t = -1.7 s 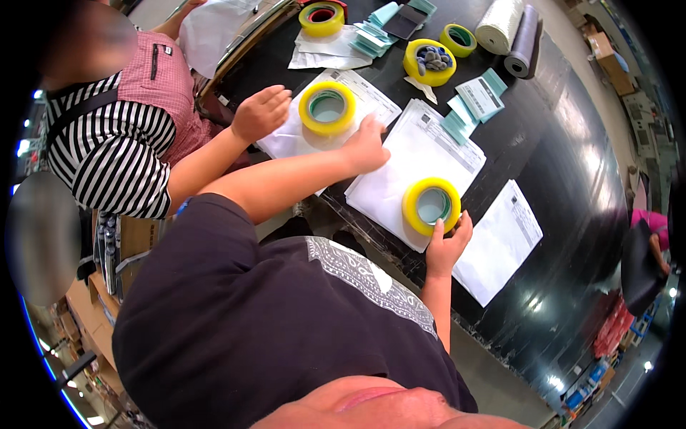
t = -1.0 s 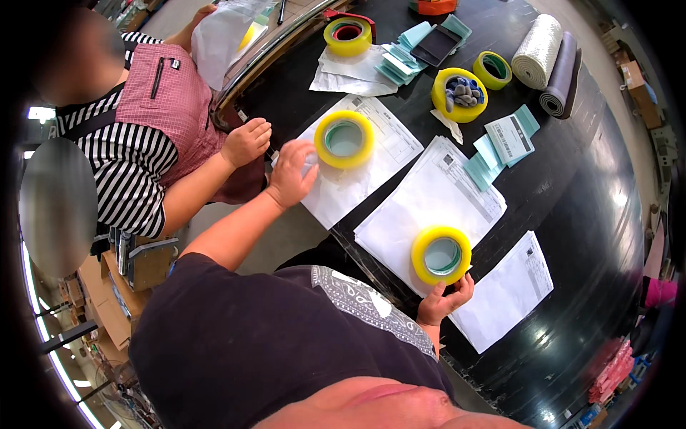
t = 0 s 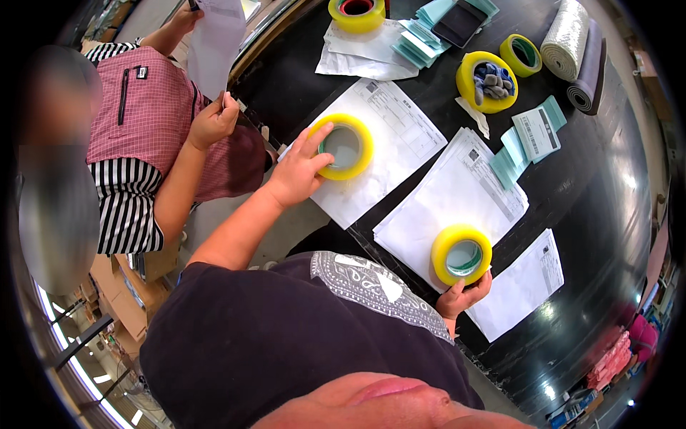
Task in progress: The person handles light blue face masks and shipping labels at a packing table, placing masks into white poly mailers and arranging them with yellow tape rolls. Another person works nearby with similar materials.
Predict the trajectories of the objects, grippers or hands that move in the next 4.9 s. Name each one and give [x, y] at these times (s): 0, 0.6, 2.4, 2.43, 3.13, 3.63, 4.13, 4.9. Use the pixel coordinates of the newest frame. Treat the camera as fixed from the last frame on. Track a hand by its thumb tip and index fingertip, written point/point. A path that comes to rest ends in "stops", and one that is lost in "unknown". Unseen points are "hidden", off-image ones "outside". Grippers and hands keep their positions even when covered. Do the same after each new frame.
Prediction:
left hand: [321, 174]/[329, 160] [371, 160]/[373, 141] [374, 222]/[382, 222] [374, 222]/[381, 222] [374, 224]/[382, 224] [372, 229]/[379, 229] [372, 229]/[377, 230] [357, 235]/[357, 224]
right hand: [461, 279]/[487, 271] [463, 274]/[487, 266] [468, 257]/[490, 249] stops

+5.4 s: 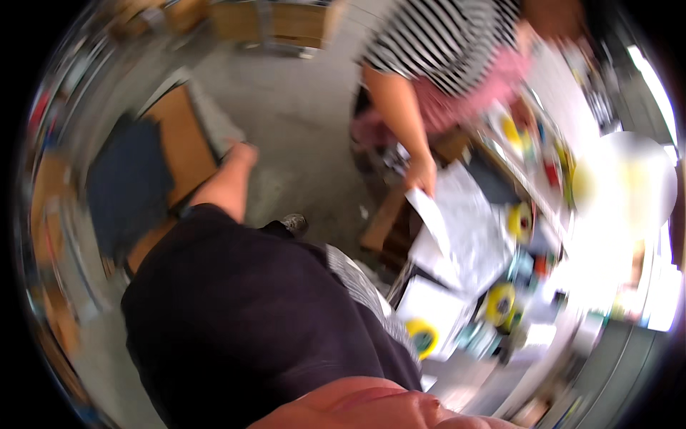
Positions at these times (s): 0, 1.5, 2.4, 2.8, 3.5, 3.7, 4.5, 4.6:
yellow tape roll: [461, 235] [461, 235] [461, 235] [461, 235] [461, 235] [464, 235] [461, 229] [469, 220]
creased white printed sheet: [466, 225] [406, 204] [381, 272] [382, 274] [381, 279] [384, 278] [400, 285] [406, 289]
left hand: [243, 151]/[231, 142] [308, 226]/[322, 214] [318, 227]/[331, 218] [319, 225]/[333, 217] [449, 269]/[449, 270] [446, 255]/[456, 254] [440, 222]/[452, 226] [447, 216]/[460, 217]

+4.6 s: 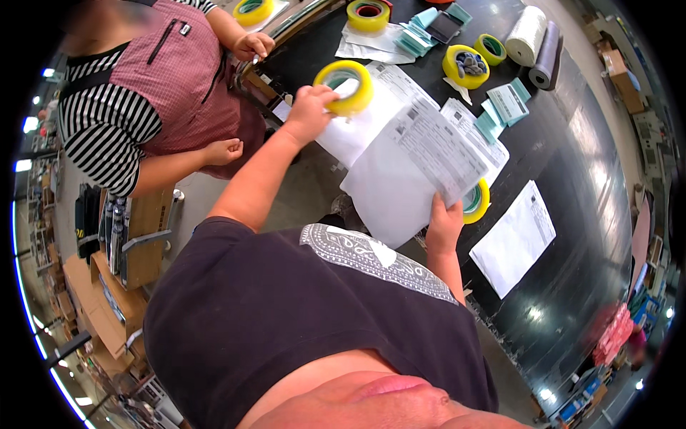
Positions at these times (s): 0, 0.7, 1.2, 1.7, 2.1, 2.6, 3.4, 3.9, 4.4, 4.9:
yellow tape roll: [343, 88] [305, 78] stops
yellow tape roll: [472, 199] [472, 199] [472, 199] [472, 199] [472, 199] [472, 199] [472, 199] [472, 199] [462, 195] [397, 112]
creased white printed sheet: [414, 172] [372, 127] [372, 121] [382, 115] [388, 112] [382, 114] [379, 126] [502, 234] [517, 275] [518, 285]
left hand: [332, 114]/[337, 99] [303, 102]/[308, 89] [306, 102]/[313, 88] [311, 102]/[316, 93] [313, 95]/[317, 90] [311, 101]/[317, 88] [310, 101]/[314, 89] [377, 142]/[390, 128] [436, 196]/[444, 196] [368, 131]/[383, 122]
right hand: [437, 195]/[438, 181] [405, 136]/[432, 131] [408, 121]/[416, 122] [409, 128]/[411, 127] [417, 126]/[419, 127] [404, 137]/[414, 131] [399, 155]/[400, 145] [498, 276]/[507, 267] [510, 303]/[519, 291] [508, 309]/[516, 298]

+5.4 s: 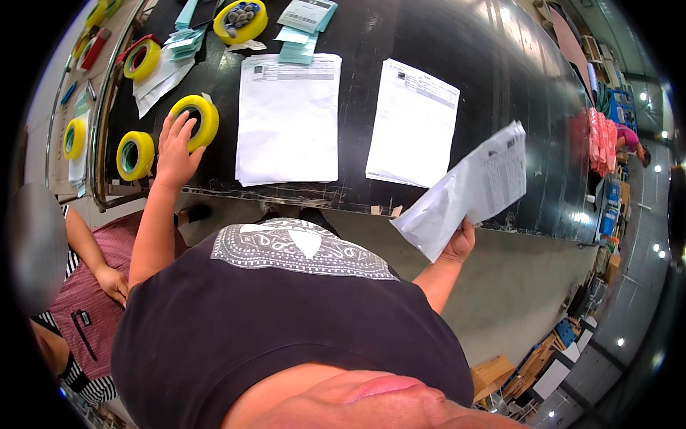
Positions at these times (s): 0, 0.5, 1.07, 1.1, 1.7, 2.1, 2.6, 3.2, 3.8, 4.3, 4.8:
creased white printed sheet: [466, 191] [379, 123] [374, 126] [372, 125] [321, 130] [358, 143] [355, 142] [398, 165] [400, 160] stops
white printed sheet: [288, 120] [288, 120] [288, 120] [288, 120] [265, 114] [315, 120] hidden hidden hidden hidden hidden
left hand: [199, 147]/[196, 119] [254, 117]/[254, 89] [265, 107]/[250, 72] [265, 108]/[250, 73] [266, 108]/[263, 85] [295, 132]/[286, 98] [307, 152]/[290, 104] [253, 109]/[251, 83] [263, 119]/[268, 96] [289, 125]/[289, 117] [286, 117]/[278, 109]
right hand: [463, 216]/[466, 199] [413, 154]/[412, 140] [407, 144]/[405, 130] [406, 143]/[403, 129] [360, 132]/[358, 125] [384, 146]/[380, 134] [392, 157]/[391, 143] [424, 181]/[429, 167] [435, 167]/[435, 158] [429, 162]/[428, 155] [428, 161]/[428, 153]

